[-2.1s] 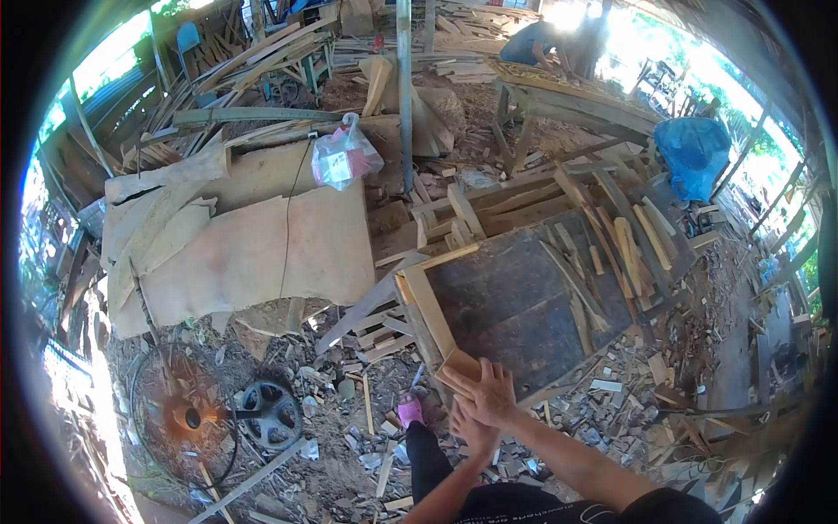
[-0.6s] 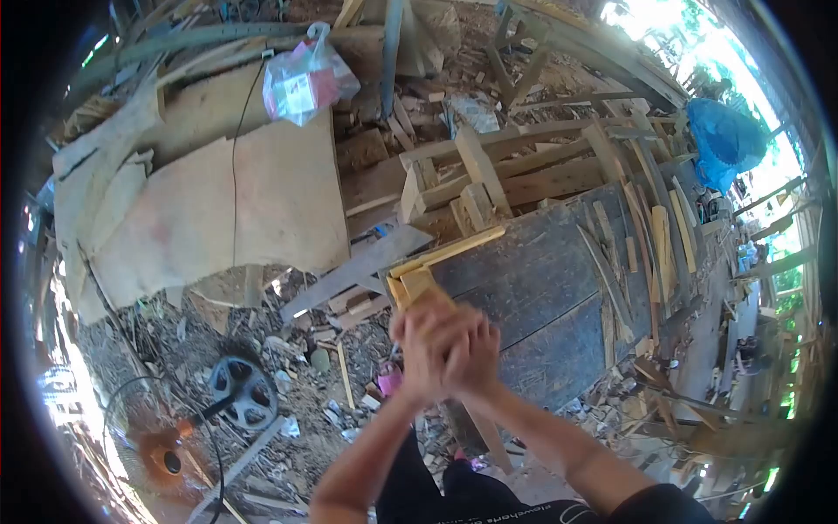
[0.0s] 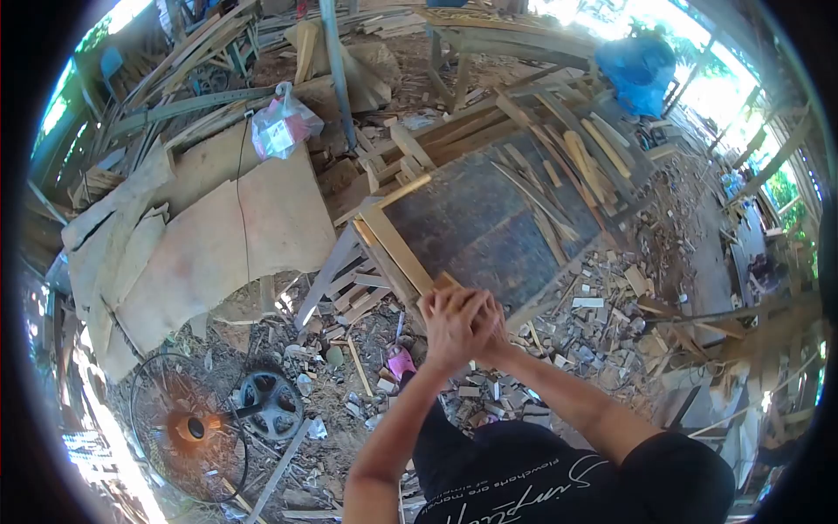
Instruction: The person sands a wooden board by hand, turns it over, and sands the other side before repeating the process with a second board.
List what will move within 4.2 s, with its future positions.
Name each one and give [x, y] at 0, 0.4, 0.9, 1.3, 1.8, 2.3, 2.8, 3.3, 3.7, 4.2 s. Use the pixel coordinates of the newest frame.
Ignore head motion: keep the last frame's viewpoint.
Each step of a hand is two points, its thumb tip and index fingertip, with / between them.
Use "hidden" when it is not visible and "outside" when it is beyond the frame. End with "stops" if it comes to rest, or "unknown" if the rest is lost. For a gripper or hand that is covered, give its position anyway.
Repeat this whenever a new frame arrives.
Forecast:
rectangular wooden sanding block: [449, 290] [439, 297] [458, 270] [471, 251] [474, 256] [473, 253] [443, 304] [418, 248] [397, 202] [411, 258]
left hand: [492, 317]/[483, 294] [478, 320]/[478, 302] [351, 157]/[351, 149] [414, 270]/[395, 239] [410, 249]/[397, 220] [388, 245]/[389, 246] [484, 313]/[485, 294] [382, 207]/[390, 196] [398, 231]/[395, 207] [437, 272]/[442, 255]
right hand: [445, 328]/[450, 296] [440, 332]/[443, 303] [351, 183]/[354, 165] [457, 265]/[464, 235] [460, 278]/[467, 238] [465, 272]/[469, 237] [448, 336]/[452, 308] [371, 231]/[376, 219] [397, 232]/[387, 202] [419, 288]/[427, 265]

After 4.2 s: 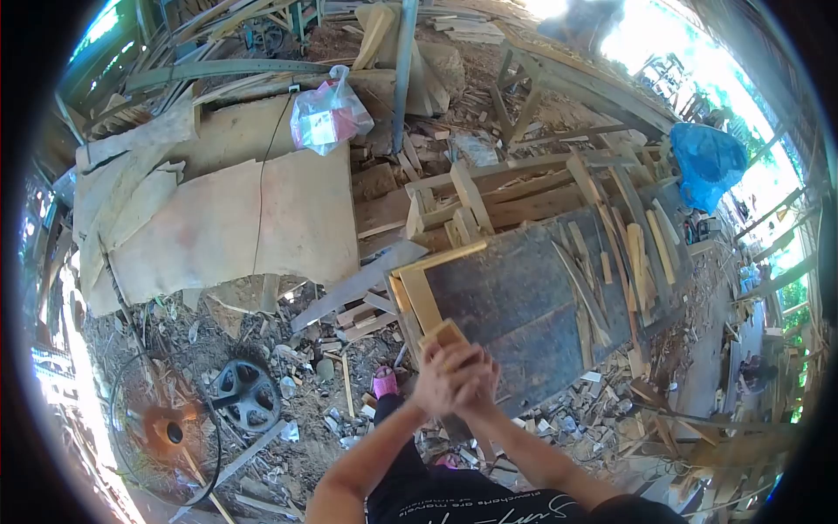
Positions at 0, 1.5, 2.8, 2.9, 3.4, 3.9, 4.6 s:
rectangular wooden sanding block: [445, 341] [430, 259] [538, 328] [541, 328] [543, 340] [543, 340] [539, 329]
long tapered pale wooden board: [431, 318] [431, 318] [444, 361] [446, 368] [467, 371] [491, 431] [415, 359]
left hand: [477, 384]/[487, 366] [470, 307]/[473, 294] [461, 343]/[420, 309] [468, 349]/[426, 312] [480, 367]/[444, 327] [509, 488]/[535, 467] [432, 385]/[427, 357]
right hand: [445, 374]/[460, 352] [422, 314]/[434, 288] [526, 346]/[548, 318] [526, 348]/[550, 319] [496, 453]/[524, 419] [529, 491]/[540, 458] [527, 344]/[562, 312]

